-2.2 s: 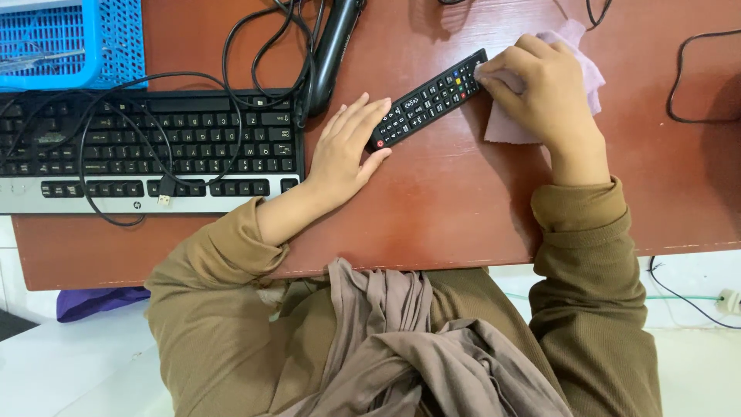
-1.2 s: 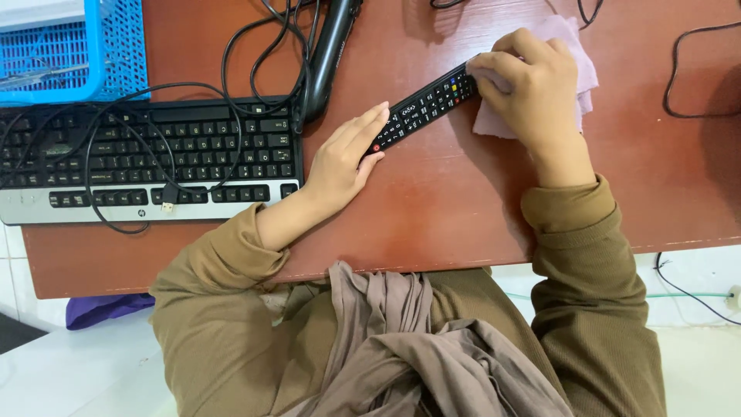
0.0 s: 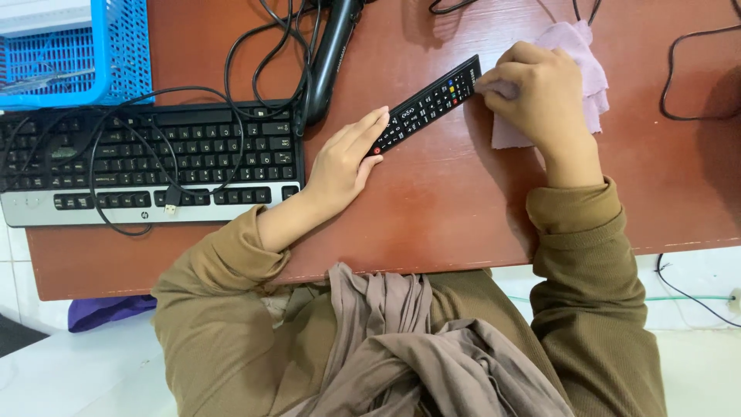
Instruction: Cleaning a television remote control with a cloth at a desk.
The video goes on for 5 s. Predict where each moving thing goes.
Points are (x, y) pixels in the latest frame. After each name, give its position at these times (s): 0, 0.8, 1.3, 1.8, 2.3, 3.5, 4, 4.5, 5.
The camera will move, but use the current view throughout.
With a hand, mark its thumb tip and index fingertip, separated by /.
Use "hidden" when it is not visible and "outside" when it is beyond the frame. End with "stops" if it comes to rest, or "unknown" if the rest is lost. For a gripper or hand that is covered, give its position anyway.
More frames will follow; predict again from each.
pink cleaning cloth: (552, 86) (537, 76) (544, 71) (548, 74) (542, 77) (538, 75) stops
right hand: (489, 93)/(487, 89) (482, 73)/(476, 73) (492, 68)/(491, 68) (491, 73)/(489, 75) (487, 81)/(484, 80) (489, 71)/(486, 76) (487, 73)/(484, 80) (488, 78)/(480, 81) (488, 79)/(484, 82)

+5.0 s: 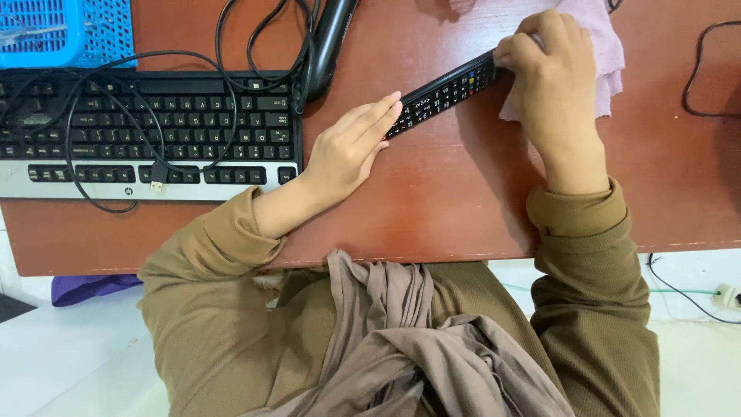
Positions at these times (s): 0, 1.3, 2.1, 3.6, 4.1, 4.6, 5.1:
black TV remote control: (439, 95) (440, 93) (438, 85) stops
pink cleaning cloth: (565, 60) (566, 70) (571, 74) (567, 75) (564, 77) (557, 71) (556, 71)
left hand: (384, 146)/(400, 102) (386, 145)/(390, 108) (397, 153)/(379, 108) stops
right hand: (512, 63)/(508, 65) (518, 58)/(513, 61) (518, 61)/(522, 54) (516, 70)/(516, 56) (515, 66)/(514, 54) (510, 60)/(507, 52) (510, 56)/(506, 50)

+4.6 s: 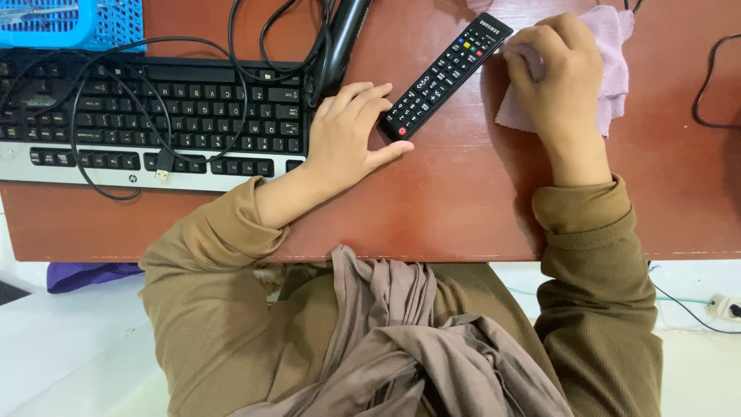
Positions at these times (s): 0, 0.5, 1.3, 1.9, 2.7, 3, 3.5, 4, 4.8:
pink cleaning cloth: (567, 72) (567, 72) (566, 68) (544, 77) (512, 102) (505, 108) (493, 120) (488, 125) (496, 121)
left hand: (409, 148)/(386, 109) (409, 148)/(386, 106) (408, 150)/(388, 104) (408, 154)/(390, 106) (404, 157)/(388, 104) (402, 153)/(389, 104) (396, 148)/(390, 102) (393, 147)/(390, 103) (401, 148)/(389, 104)
right hand: (520, 60)/(517, 52) (520, 56)/(517, 49) (519, 55)/(512, 49) (475, 86)/(475, 84) (438, 130)/(435, 121) (429, 138)/(426, 129) (418, 151)/(414, 143) (409, 154)/(410, 146) (422, 135)/(425, 129)

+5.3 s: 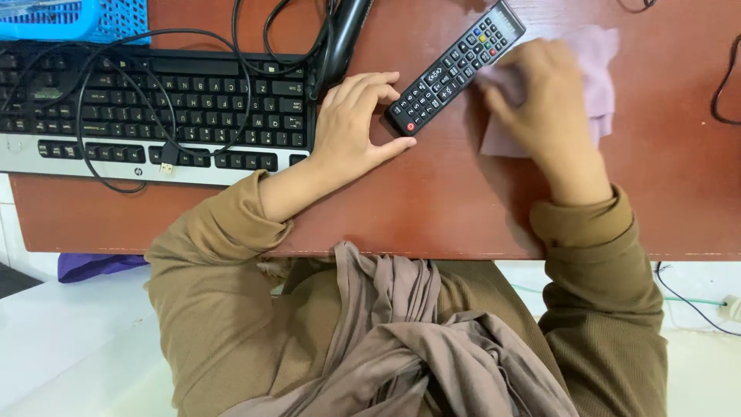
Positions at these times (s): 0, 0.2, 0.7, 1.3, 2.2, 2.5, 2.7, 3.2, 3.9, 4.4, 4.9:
black TV remote control: (455, 70) (459, 71) (457, 74) (457, 76) (458, 79) (459, 78) (460, 79) (457, 79) (458, 80) (457, 80) (455, 85)
pink cleaning cloth: (552, 93) (587, 80) (575, 79) (580, 82) (580, 81) (587, 83) (591, 86) (560, 76) (574, 88) (565, 90) (553, 96)
left hand: (408, 143)/(392, 102) (409, 141)/(396, 97) (408, 144)/(402, 98) (405, 144)/(411, 99) stops
right hand: (487, 87)/(507, 73) (543, 52)/(555, 42) (529, 55)/(534, 47) (525, 63)/(528, 56) (526, 72)/(525, 66) (527, 83)/(525, 72) (527, 89)/(528, 79) (509, 61)/(513, 59) (518, 89)/(516, 81) (522, 69)/(524, 65) (498, 89)/(504, 80)

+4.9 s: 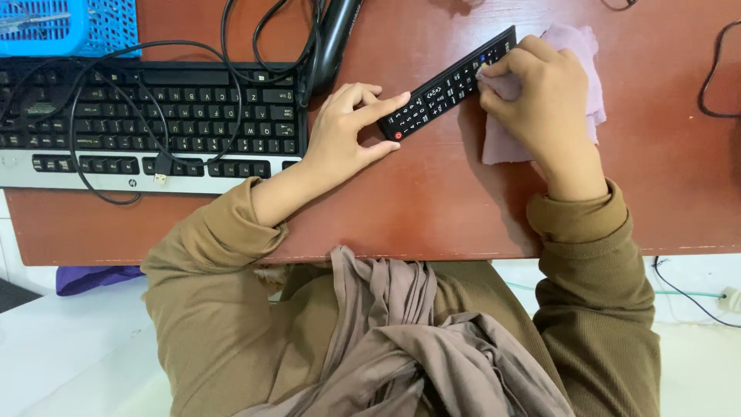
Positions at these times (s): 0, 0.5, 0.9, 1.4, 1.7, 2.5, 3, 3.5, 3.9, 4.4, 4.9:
pink cleaning cloth: (545, 93) (559, 101) (528, 89) (532, 94) (549, 104) (528, 99) (535, 105) (537, 104) (519, 102) (516, 111) (525, 118)
right hand: (491, 88)/(496, 79) (495, 105)/(499, 97) (482, 80)/(482, 71) (479, 92)/(480, 85) (485, 108)/(487, 100) (477, 106)/(475, 93) (478, 114)/(479, 105) (484, 117)/(482, 104) (481, 98)/(490, 75) (467, 108)/(462, 95) (471, 127)/(467, 112)

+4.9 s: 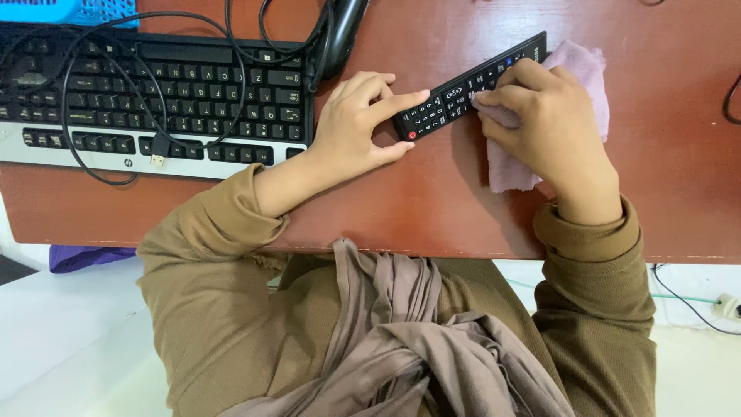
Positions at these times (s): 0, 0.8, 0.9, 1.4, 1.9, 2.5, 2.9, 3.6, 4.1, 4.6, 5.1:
pink cleaning cloth: (546, 114) (523, 106) (524, 111) (539, 126) (518, 116) (507, 121) (499, 122) (534, 121) (509, 136) (499, 121) (536, 127)
left hand: (405, 143)/(425, 96) (410, 151)/(424, 100) (408, 151)/(424, 103) (409, 152)/(423, 100) (410, 159)/(419, 104) stops
right hand: (488, 119)/(486, 103) (472, 97)/(472, 87) (474, 104)/(473, 93) (478, 127)/(479, 112) (459, 111)/(461, 98) (450, 122)/(455, 105) (442, 120)/(442, 101) (480, 104)/(484, 94) (447, 136)/(447, 119) (438, 113)/(443, 100) (477, 117)/(480, 107)

